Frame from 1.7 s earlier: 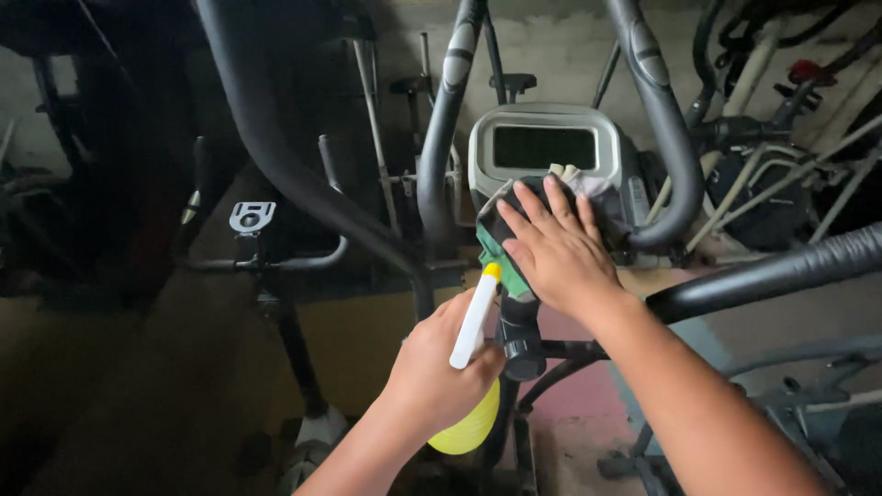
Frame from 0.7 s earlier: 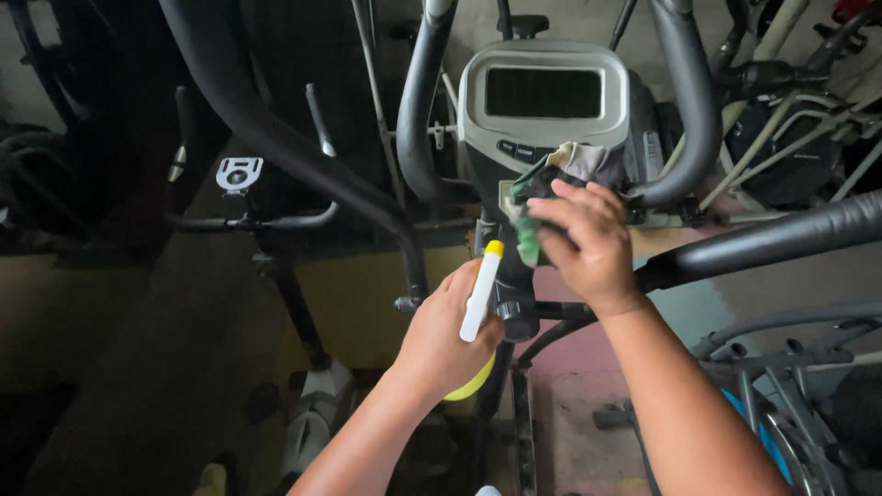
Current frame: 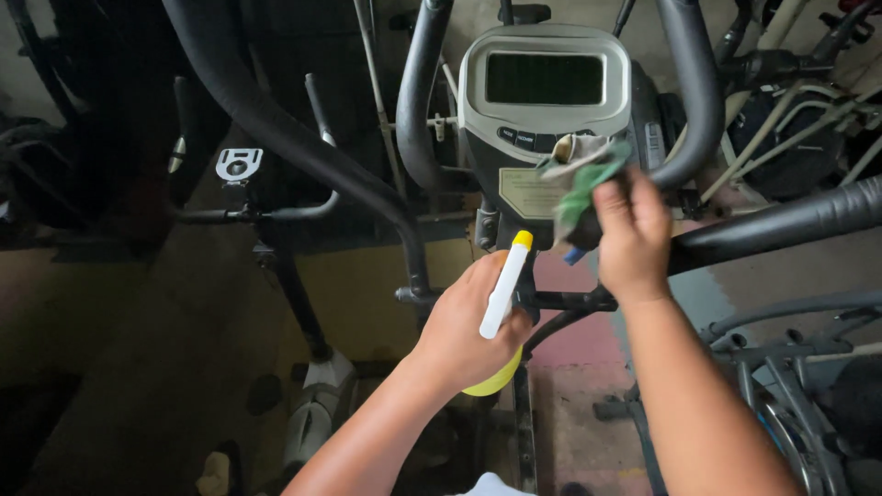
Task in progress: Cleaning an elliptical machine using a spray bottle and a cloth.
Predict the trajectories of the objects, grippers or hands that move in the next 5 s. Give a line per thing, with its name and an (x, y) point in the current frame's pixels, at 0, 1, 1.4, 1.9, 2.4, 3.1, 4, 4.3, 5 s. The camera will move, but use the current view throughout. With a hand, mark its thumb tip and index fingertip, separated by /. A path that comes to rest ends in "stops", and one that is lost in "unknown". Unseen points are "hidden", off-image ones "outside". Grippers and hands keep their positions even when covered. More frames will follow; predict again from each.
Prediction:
yellow spray bottle with white trigger head: (495, 335) (496, 282) (503, 266) (502, 279) (502, 278) (501, 276) (501, 277) (493, 276) (484, 276)
black, green and grey cloth: (586, 190) (603, 184) (601, 180) (572, 139) (577, 107) (537, 87) (577, 142) (533, 109) (578, 182)
left hand: (521, 315)/(519, 256) (513, 255)/(507, 207) (531, 237)/(512, 190) (521, 268)/(511, 196) (514, 266)/(506, 205) (514, 263)/(505, 196) (517, 264)/(514, 195) (514, 263)/(504, 196) (507, 261)/(499, 184)
right hand: (603, 185)/(597, 170) (625, 182)/(613, 168) (620, 175)/(607, 172) (518, 149)/(538, 105) (520, 114)/(536, 62) (477, 96)/(475, 45) (535, 178)/(536, 124) (471, 142)/(473, 84) (541, 211)/(565, 155)

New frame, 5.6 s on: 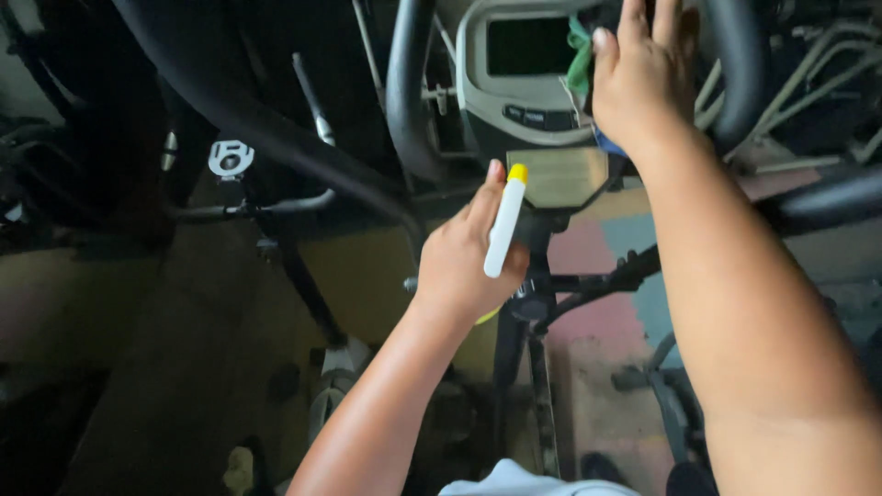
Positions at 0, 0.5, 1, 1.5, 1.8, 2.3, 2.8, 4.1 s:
yellow spray bottle with white trigger head: (491, 269) (489, 273) (459, 298) (466, 301) (493, 308) (494, 309) (495, 308) (493, 275)
black, green and grey cloth: (620, 66) (590, 153) (566, 128) (564, 155) (600, 137) (590, 56) (568, 57) (615, 72)
left hand: (510, 249)/(512, 180) (511, 249)/(502, 165) (475, 281)/(462, 220) (482, 280)/(473, 218) (510, 283)/(512, 224) (515, 292)/(511, 241) (516, 293)/(516, 238) (508, 238)/(492, 207)
right hand: (598, 36)/outside (555, 198)/(561, 123) (502, 158)/(478, 106) (507, 187)/(527, 121) (568, 141)/(621, 86) (540, 47)/outside (511, 54)/(521, 2) (591, 71)/(595, 49)

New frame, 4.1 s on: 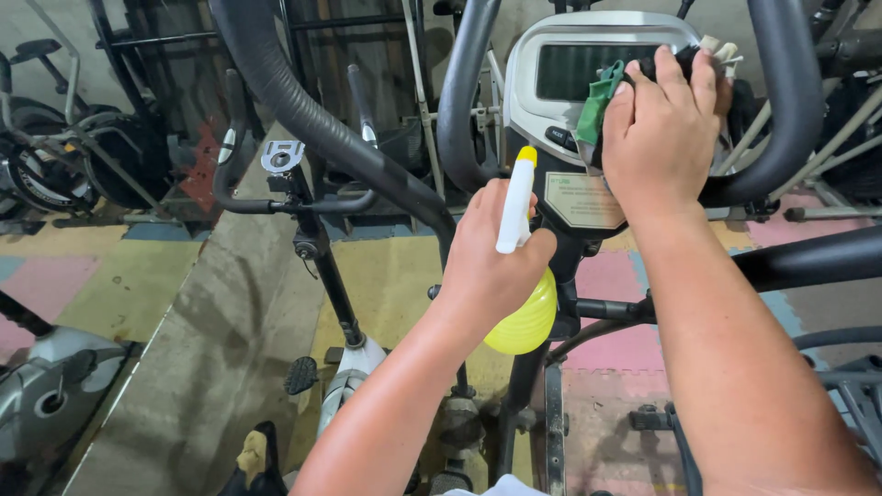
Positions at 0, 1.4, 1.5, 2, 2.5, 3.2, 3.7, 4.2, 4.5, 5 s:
yellow spray bottle with white trigger head: (518, 269) (489, 233) (487, 236) (484, 235) (488, 233) (492, 234) (489, 232) (494, 231) (494, 229) (483, 239)
black, green and grey cloth: (650, 99) (618, 136) (603, 137) (579, 45) (652, 57) (650, 132) (648, 151) (671, 91) (650, 155) (596, 161)
left hand: (537, 234)/(525, 205) (514, 215)/(539, 167) (515, 222)/(539, 165) (513, 225)/(534, 165) (511, 220)/(532, 175) (514, 221)/(534, 177) (511, 226)/(532, 178) (514, 221)/(534, 176) (513, 221)/(533, 176) (506, 235)/(530, 166)
right hand: (628, 96)/(634, 78) (557, 178)/(552, 124) (544, 180)/(528, 128) (512, 59)/(524, 11) (587, 47)/outside (607, 146)/(629, 98) (615, 161)/(660, 115) (629, 89)/(676, 36) (605, 189)/(643, 127) (526, 211)/(511, 188)

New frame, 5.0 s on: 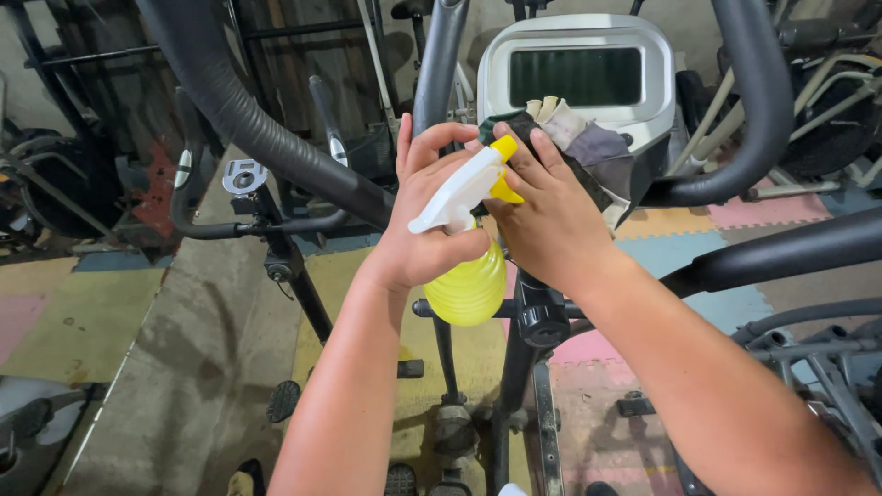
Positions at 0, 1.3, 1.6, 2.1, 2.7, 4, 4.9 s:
yellow spray bottle with white trigger head: (463, 245) (455, 246) (453, 248) (454, 250) (448, 248) (457, 354) (486, 375)
black, green and grey cloth: (568, 158) (570, 61) (561, 76) (572, 116) (579, 93) (525, 253) (586, 327)
left hand: (486, 240)/(505, 168) (476, 244)/(500, 190) (477, 247)/(501, 191) (477, 249)/(499, 194) (465, 240)/(491, 196) (476, 330)/(467, 282) (515, 354)/(510, 320)
right hand: (503, 212)/(486, 190) (515, 53)/(528, 14) (494, 89)/(491, 79) (522, 151)/(508, 126) (535, 98)/(548, 48) (515, 287)/(532, 239) (603, 336)/(582, 297)

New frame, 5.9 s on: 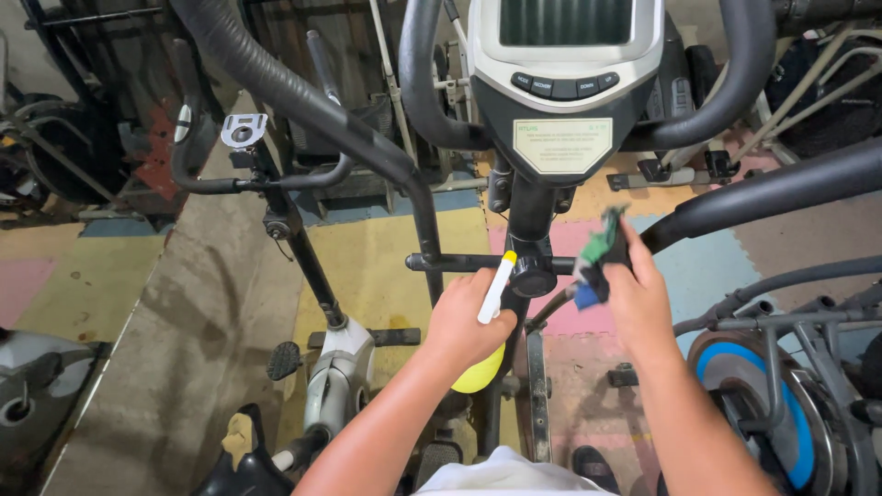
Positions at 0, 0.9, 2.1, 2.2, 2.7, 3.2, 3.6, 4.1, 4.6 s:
yellow spray bottle with white trigger head: (481, 333) (476, 326) (490, 329) (490, 326) (474, 324) (458, 329) (458, 332) stops
black, green and grey cloth: (601, 258) (531, 248) (555, 329) (574, 311) (536, 265) (535, 262) (529, 255) (516, 267) (523, 266)
left hand: (504, 312)/(499, 283) (499, 306)/(494, 278) (515, 309)/(510, 276) (511, 309)/(509, 275) (497, 305)/(490, 270) (480, 309)/(470, 274) (480, 311)/(473, 279) stops
right hand: (606, 265)/(610, 218) (532, 272)/(529, 238) (567, 340)/(557, 304) (582, 326)/(579, 292) (518, 300)/(511, 268) (497, 302)/(501, 287) (498, 296)/(496, 265) (496, 293)/(523, 250) (505, 285)/(553, 245)

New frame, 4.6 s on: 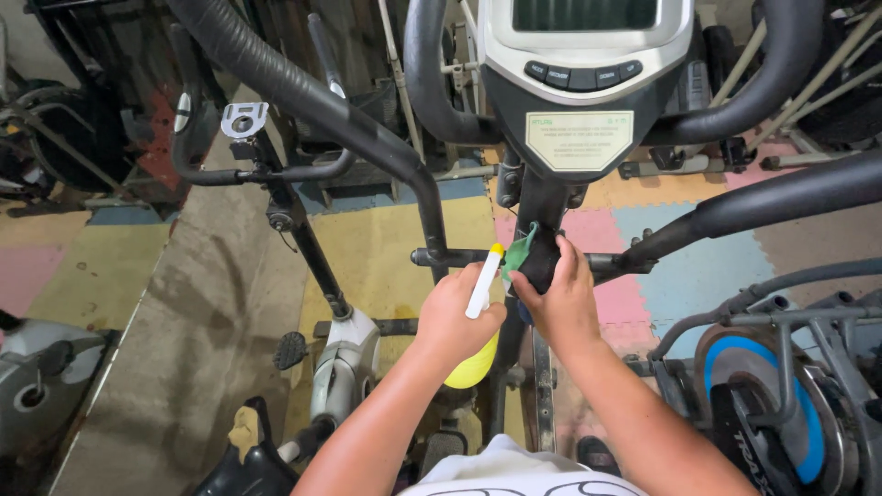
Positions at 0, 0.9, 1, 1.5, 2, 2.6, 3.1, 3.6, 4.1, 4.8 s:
yellow spray bottle with white trigger head: (474, 327) (475, 330) (474, 329) (486, 362) (494, 351) (475, 329) stops
black, green and grey cloth: (533, 258) (544, 300) (548, 296) (603, 278) (605, 276) (527, 273) (528, 274) (530, 277) (585, 236) (538, 214)
left hand: (496, 307)/(488, 269) (501, 311)/(491, 283) (497, 310)/(493, 278) (517, 341)/(518, 328) (517, 335)/(509, 317) (495, 308)/(485, 275) stops
right hand: (514, 277)/(564, 236) (560, 241)/(527, 244) (567, 247)/(526, 263) (612, 246)/(600, 252) (612, 252)/(610, 246) (528, 304)/(523, 257) (524, 296)/(524, 256) (528, 296)/(528, 256) (599, 224)/(613, 202) (522, 229)/(580, 175)

